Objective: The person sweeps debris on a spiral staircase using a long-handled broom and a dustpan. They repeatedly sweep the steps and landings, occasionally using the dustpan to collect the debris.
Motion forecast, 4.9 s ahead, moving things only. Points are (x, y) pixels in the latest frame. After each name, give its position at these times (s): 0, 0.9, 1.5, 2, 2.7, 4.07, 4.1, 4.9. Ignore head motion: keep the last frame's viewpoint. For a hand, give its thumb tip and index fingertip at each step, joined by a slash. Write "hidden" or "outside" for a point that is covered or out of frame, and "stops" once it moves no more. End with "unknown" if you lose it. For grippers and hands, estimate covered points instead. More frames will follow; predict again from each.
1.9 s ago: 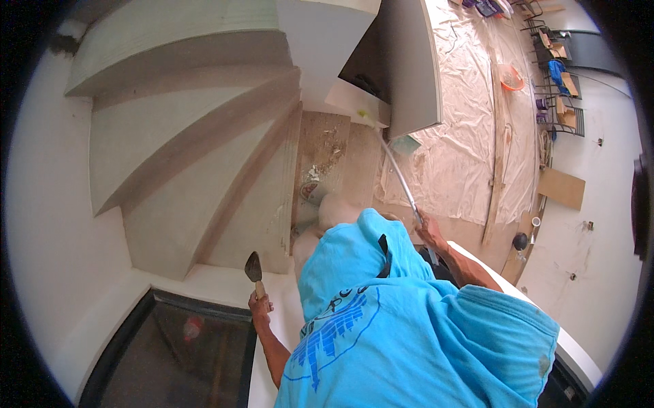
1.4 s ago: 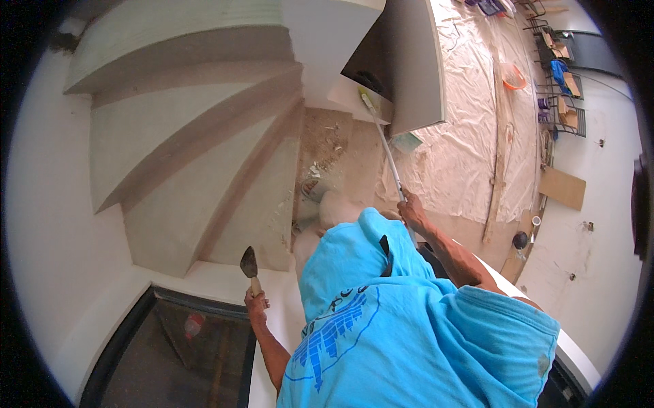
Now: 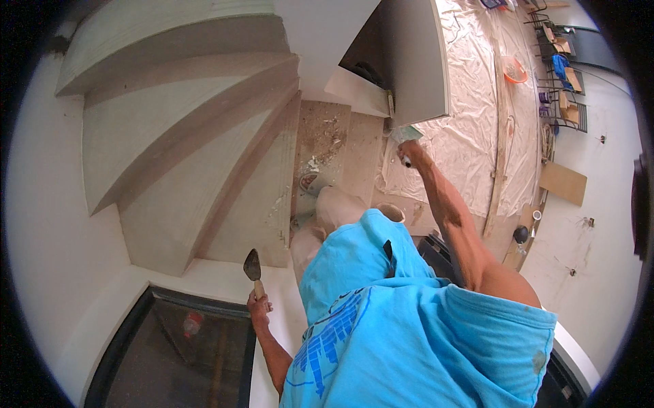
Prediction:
long-handled broom with green bristles: (395, 131) (393, 127) (391, 142) (393, 137) (392, 126) (386, 138) (387, 142) (352, 144)
metal trowel with wooden handle: (254, 273) (259, 273) (263, 268) (257, 274) (258, 269) (249, 257) (248, 257) (252, 265)
left hand: (266, 297)/(258, 288) (269, 297)/(262, 289) (273, 291)/(265, 282) (268, 297)/(261, 289) (268, 293)/(261, 285) (256, 278)/(251, 271) (256, 278)/(251, 271) (262, 287)/(255, 279)
right hand: (397, 150)/(399, 154) (397, 151)/(397, 150) (395, 168)/(392, 165) (394, 164)/(394, 163) (393, 153)/(393, 156) (435, 223)/(429, 200) (440, 227)/(433, 204) (411, 194)/(399, 178)

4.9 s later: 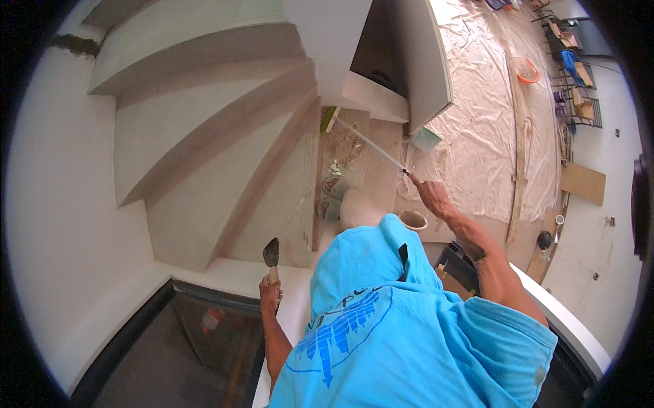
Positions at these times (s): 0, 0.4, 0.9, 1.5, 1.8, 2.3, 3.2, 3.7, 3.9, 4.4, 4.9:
long-handled broom with green bristles: (369, 143) (387, 157) (374, 135) (377, 135) (386, 149) (351, 167) (380, 147) (370, 177) (340, 191) (389, 145) (321, 181)
metal trowel with wooden handle: (272, 260) (276, 262) (275, 257) (280, 259) (278, 255) (280, 255) (282, 252) (276, 251) (274, 256) (282, 261) (294, 260)
left hand: (279, 282)/(274, 274) (284, 282)/(278, 276) (282, 278)/(276, 270) (288, 279)/(281, 272) (287, 276)/(280, 268) (289, 276)/(283, 268) (291, 272)/(286, 266) (291, 271)/(290, 270) (290, 269)/(291, 270) (299, 271)/(299, 274) (310, 263)/(312, 268)
right hand: (428, 190)/(415, 174) (474, 211)/(459, 195) (473, 183)/(457, 165) (468, 209)/(453, 187) (470, 214)/(456, 191) (460, 192)/(439, 178) (467, 221)/(455, 198) (485, 217)/(466, 199) (456, 202)/(434, 191) (506, 185)/(485, 167) (449, 162)/(419, 155)

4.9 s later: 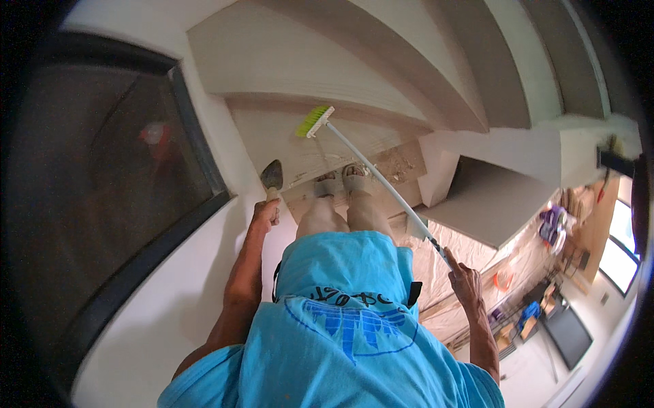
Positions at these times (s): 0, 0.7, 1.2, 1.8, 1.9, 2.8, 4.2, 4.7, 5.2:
long-handled broom with green bristles: (378, 175) (323, 125) (301, 122) (296, 124) (299, 134) (328, 140) (369, 214) (345, 183) (370, 190)
metal trowel with wooden handle: (272, 184) (295, 217) (271, 275) (265, 261) (263, 260) (267, 261) (237, 268) (246, 269) (246, 271)
left hand: (279, 201)/(275, 206) (314, 255)/(302, 255) (295, 308)/(282, 315) (278, 297)/(266, 302) (277, 297)/(265, 301) (277, 295)/(263, 301) (263, 285)/(249, 294) (264, 284)/(254, 295) (265, 286)/(255, 297)
right hand: (454, 273)/(449, 250) (425, 127)/(402, 116) (371, 115)/(353, 105) (356, 108)/(337, 106) (359, 117)/(339, 115) (415, 124)/(397, 119) (405, 220)/(388, 209) (368, 189)/(350, 180) (408, 199)/(393, 189)

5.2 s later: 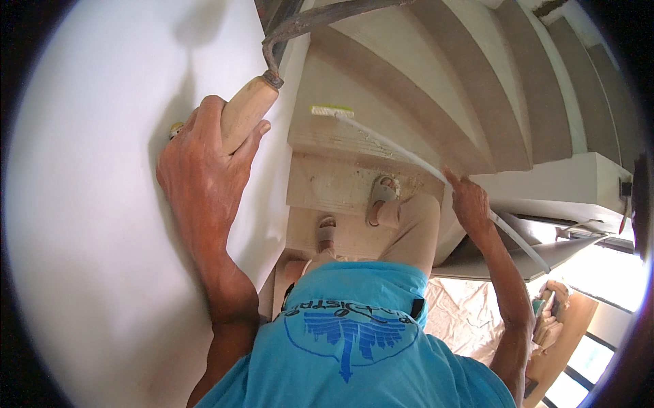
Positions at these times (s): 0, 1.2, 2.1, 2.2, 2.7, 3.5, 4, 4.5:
long-handled broom with green bristles: (419, 162) (395, 179) (422, 209) (443, 225) (419, 190) (454, 207) (454, 211) (459, 216)
metal trowel with wooden handle: (271, 49) (311, 79) (313, 104) (313, 110) (310, 121) (308, 134) (297, 150) (294, 151)
left hand: (257, 125)/(225, 126) (310, 134)/(286, 141) (310, 151)/(297, 161) (308, 156)/(296, 165) (309, 156)/(302, 165) (297, 164)/(286, 172) (289, 177)/(279, 183) (286, 180)/(276, 185)
right hand: (457, 189)/(447, 170) (428, 207)/(416, 183) (457, 247)/(449, 227) (471, 265)/(467, 245) (443, 239)/(441, 212) (456, 260)/(463, 232) (455, 274)/(461, 248) (450, 281)/(460, 259)

